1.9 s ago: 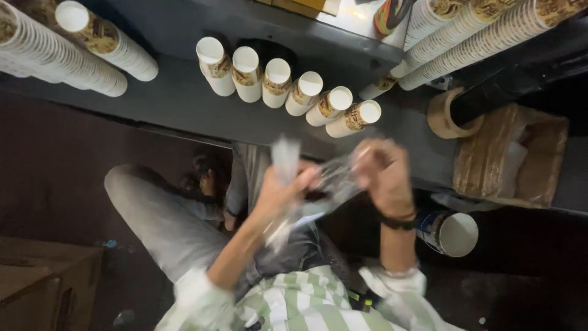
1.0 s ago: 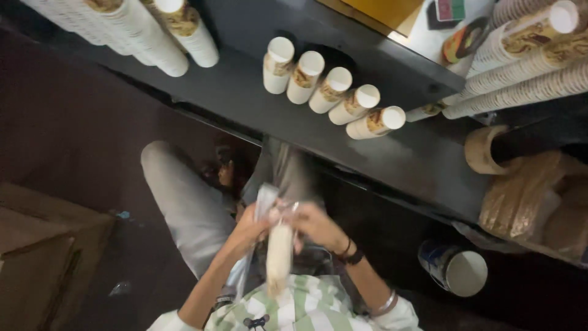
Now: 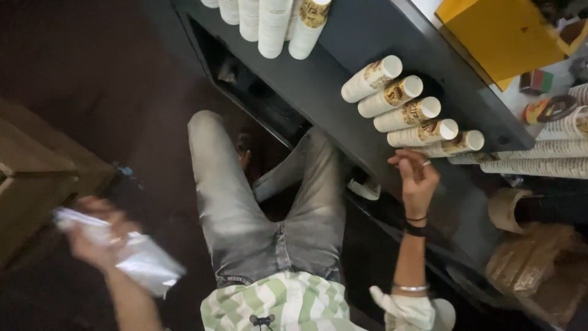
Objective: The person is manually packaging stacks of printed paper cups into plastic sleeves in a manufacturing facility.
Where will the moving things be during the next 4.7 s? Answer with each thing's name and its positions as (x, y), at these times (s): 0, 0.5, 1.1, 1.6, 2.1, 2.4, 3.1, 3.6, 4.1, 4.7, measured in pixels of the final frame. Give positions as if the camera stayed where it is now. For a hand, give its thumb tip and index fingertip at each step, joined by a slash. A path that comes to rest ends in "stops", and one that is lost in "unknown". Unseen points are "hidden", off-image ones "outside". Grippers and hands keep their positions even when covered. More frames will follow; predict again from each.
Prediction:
bundle of clear plastic sleeves: (119, 248) (221, 159) (270, 48) (324, 119) (417, 194) (420, 203) (238, 40) (337, 151) (405, 197) (321, 234)
tall stack of paper cups: (310, 26) (303, 20) (382, 180) outside (565, 172) stops
tall stack of paper cups: (274, 26) (274, 26) (286, 26) (354, 81) (470, 196) (533, 212) (519, 182) outside stops
stack of printed paper cups: hidden hidden hidden (292, 6) (292, 6) (292, 6) (251, 26) (371, 105) (484, 192) (454, 184)
left hand: (72, 225)/(87, 210) (227, 124)/(233, 108) (296, 57)/(271, 20) (350, 123)/(340, 102) (433, 205)/(434, 176) (428, 209)/(425, 199) (260, 38)/(223, 16) (352, 152)/(349, 126) (428, 198)/(417, 184) (354, 217)/(356, 219)
right hand: (401, 158)/(399, 152) (279, 45)/(314, 22) (349, 185)/(364, 167) (521, 166)/(551, 171) (479, 218)/(508, 206) (480, 197)/(500, 197) (465, 175)/(496, 175) (402, 189)/(460, 174) (466, 194)/(503, 184) (495, 195)/(551, 195)

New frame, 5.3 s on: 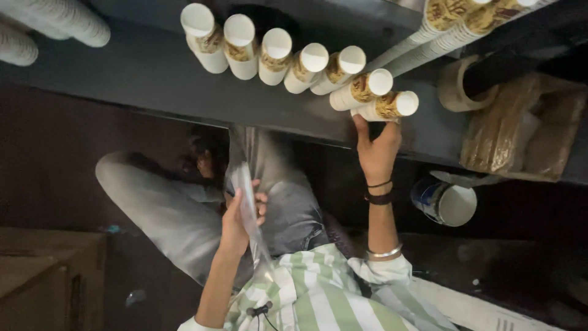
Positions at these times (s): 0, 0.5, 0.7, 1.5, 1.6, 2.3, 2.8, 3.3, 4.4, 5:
bundle of clear plastic sleeves: (250, 216) (247, 214) (248, 204) (278, 196) (284, 198) (245, 220) (251, 180) (280, 207) (249, 210) (150, 313)
short stack of paper cups: (386, 107) (381, 105) (381, 105) (381, 105) (381, 105) (381, 105) (381, 105) (381, 105) (283, 276) (160, 269)
clear plastic sleeve: hidden hidden hidden hidden hidden (282, 186) (242, 196) (278, 226) (280, 271) (150, 278)
left hand: (241, 191)/(258, 182) (254, 201)/(258, 196) (255, 198)/(259, 195) (281, 182)/(287, 183) (294, 189)/(290, 191) (272, 230)/(262, 201) (275, 172)/(273, 161) (290, 204)/(296, 206) (268, 225)/(270, 216) (144, 303)/(154, 306)
right hand: (356, 117)/(373, 109) (474, 50)/(550, 28) (491, 26)/outside (335, 175)/(378, 141) (309, 187)/(326, 158) (316, 148)/(314, 146) (275, 167)/(264, 153) (294, 216)/(286, 212) (280, 230)/(280, 241) (222, 230)/(219, 205)

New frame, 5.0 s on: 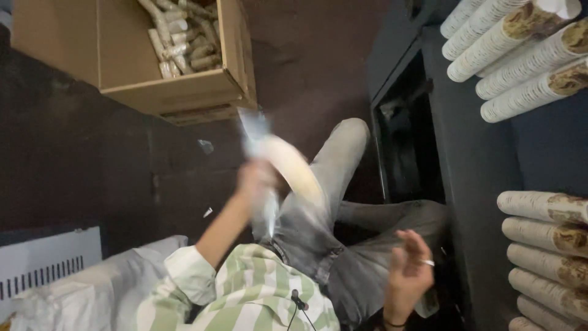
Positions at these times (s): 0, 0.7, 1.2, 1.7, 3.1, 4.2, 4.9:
bundle of clear plastic sleeves: (260, 175) (404, 226) (387, 243) (396, 228) (410, 251) hidden (387, 221)
stack of printed paper cups: (528, 325) (528, 325) (528, 325) (528, 325) (370, 272) hidden hidden
clear plastic sleeve: hidden hidden (418, 244) (411, 239) (386, 279) hidden hidden
left hand: (268, 168)/(266, 176) (399, 236)/(426, 202) (401, 249)/(402, 245) (412, 252)/(411, 253) (416, 271)/(416, 275) (363, 210)/(364, 189) (400, 245)/(398, 239)
right hand: (397, 244)/(409, 231) (411, 237)/(421, 232) (426, 256)/(419, 259) (453, 278)/(454, 261) (421, 296)/(416, 288) (441, 266)/(447, 250) (424, 270)/(420, 271)

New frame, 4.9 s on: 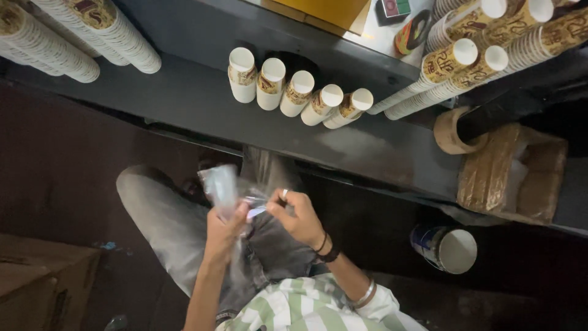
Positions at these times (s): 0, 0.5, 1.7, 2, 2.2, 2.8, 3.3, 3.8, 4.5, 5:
bundle of clear plastic sleeves: (228, 211) (234, 218) (244, 268) (301, 153) (313, 171) (242, 233) (221, 259) (155, 293) (248, 212) (240, 215)
short stack of paper cups: (348, 109) (348, 109) (348, 109) (348, 109) (346, 131) (273, 274) (248, 281) hidden hidden hidden
clear plastic sleeve: (254, 204) (260, 214) (269, 249) (352, 127) (342, 124) (272, 268) (243, 278) hidden hidden hidden
clear plastic sleeve: hidden hidden hidden hidden hidden hidden hidden hidden (261, 204) (270, 241)
left hand: (251, 210)/(251, 205) (253, 216)/(254, 213) (279, 243)/(281, 245) (329, 130)/(335, 136) (324, 133)/(327, 132) (263, 226)/(265, 221) (242, 257)/(242, 246) (133, 275)/(141, 258) (264, 222)/(260, 209) (248, 212)/(256, 205)
right hand: (268, 208)/(271, 209) (265, 198)/(272, 203) (296, 245)/(290, 241) (372, 108)/(373, 106) (357, 104)/(362, 101) (269, 230)/(267, 240) (232, 258)/(222, 234) (302, 139)/(307, 128) (262, 204)/(267, 205) (289, 223)/(285, 235)

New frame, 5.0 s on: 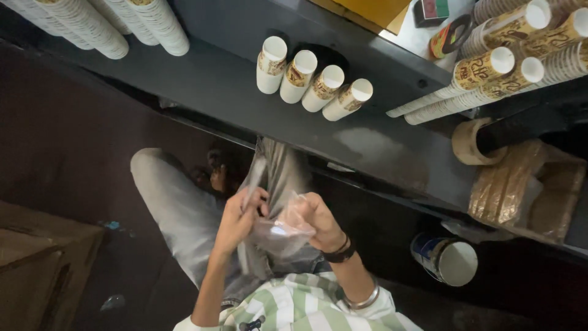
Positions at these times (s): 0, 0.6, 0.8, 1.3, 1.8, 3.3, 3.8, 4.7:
bundle of clear plastic sleeves: (251, 202) (243, 212) (260, 216) (296, 149) (272, 191) (140, 263) (224, 224) (275, 226)
short stack of paper cups: (347, 100) (347, 100) (347, 100) (347, 100) (275, 220) hidden hidden hidden
clear plastic sleeve: (280, 230) (266, 223) (274, 230) (340, 146) (273, 222) hidden hidden hidden
stack of printed paper cups: (164, 24) (164, 24) (164, 24) (164, 24) (164, 24) (152, 44) (345, 133) (333, 110)
left hand: (259, 200)/(268, 194) (257, 209)/(262, 209) (271, 216)/(274, 216) (325, 128)/(330, 130) (287, 186)/(291, 187) (119, 242)/(131, 232) (227, 196)/(237, 195) (284, 209)/(291, 217)
right hand: (304, 212)/(298, 224) (292, 190)/(288, 209) (273, 221)/(268, 224) (354, 106)/(354, 107) (301, 183)/(295, 187) (143, 55)/(169, 35) (312, 155)/(324, 138) (337, 103)/(365, 71)

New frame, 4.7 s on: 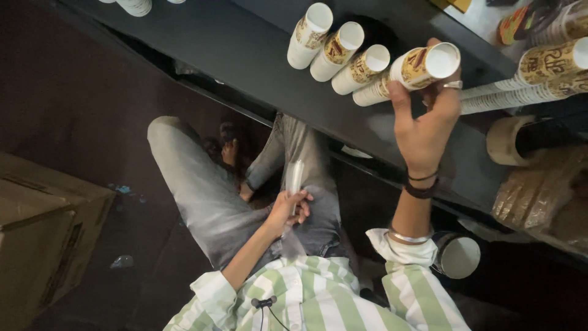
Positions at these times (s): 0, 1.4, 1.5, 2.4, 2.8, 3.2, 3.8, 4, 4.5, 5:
bundle of clear plastic sleeves: (293, 207) (100, 4) (101, 4) (338, 157) (306, 207) (307, 207) (157, 28) (176, 33) (322, 139) (381, 156)
short stack of paper cups: (425, 66) (427, 121) (426, 122) hidden hidden hidden hidden hidden hidden hidden
stack of printed paper cups: hidden outside outside (426, 127) (429, 105) (398, 115) stops
stack of printed paper cups: hidden hidden hidden hidden hidden (500, 106) (436, 145) (440, 149) (532, 200) (518, 160)
tall stack of paper cups: hidden hidden hidden hidden hidden hidden outside outside (352, 124) (414, 153)
left hand: (304, 191)/(309, 199) outside (129, 5)/outside (362, 161)/(351, 147) (319, 193)/(320, 200) (321, 192)/(323, 199) (169, 7)/outside outside (338, 148)/(335, 119) (388, 168)/(394, 132)
right hand: (391, 84)/(431, 49) (401, 124)/(432, 120) (400, 124)/(429, 121) (398, 136)/(430, 124) (398, 119)/(428, 105) (430, 115)/(500, 85) (405, 142)/(434, 139) (407, 147)/(433, 143) (477, 185)/(529, 169) (438, 158)/(486, 135)

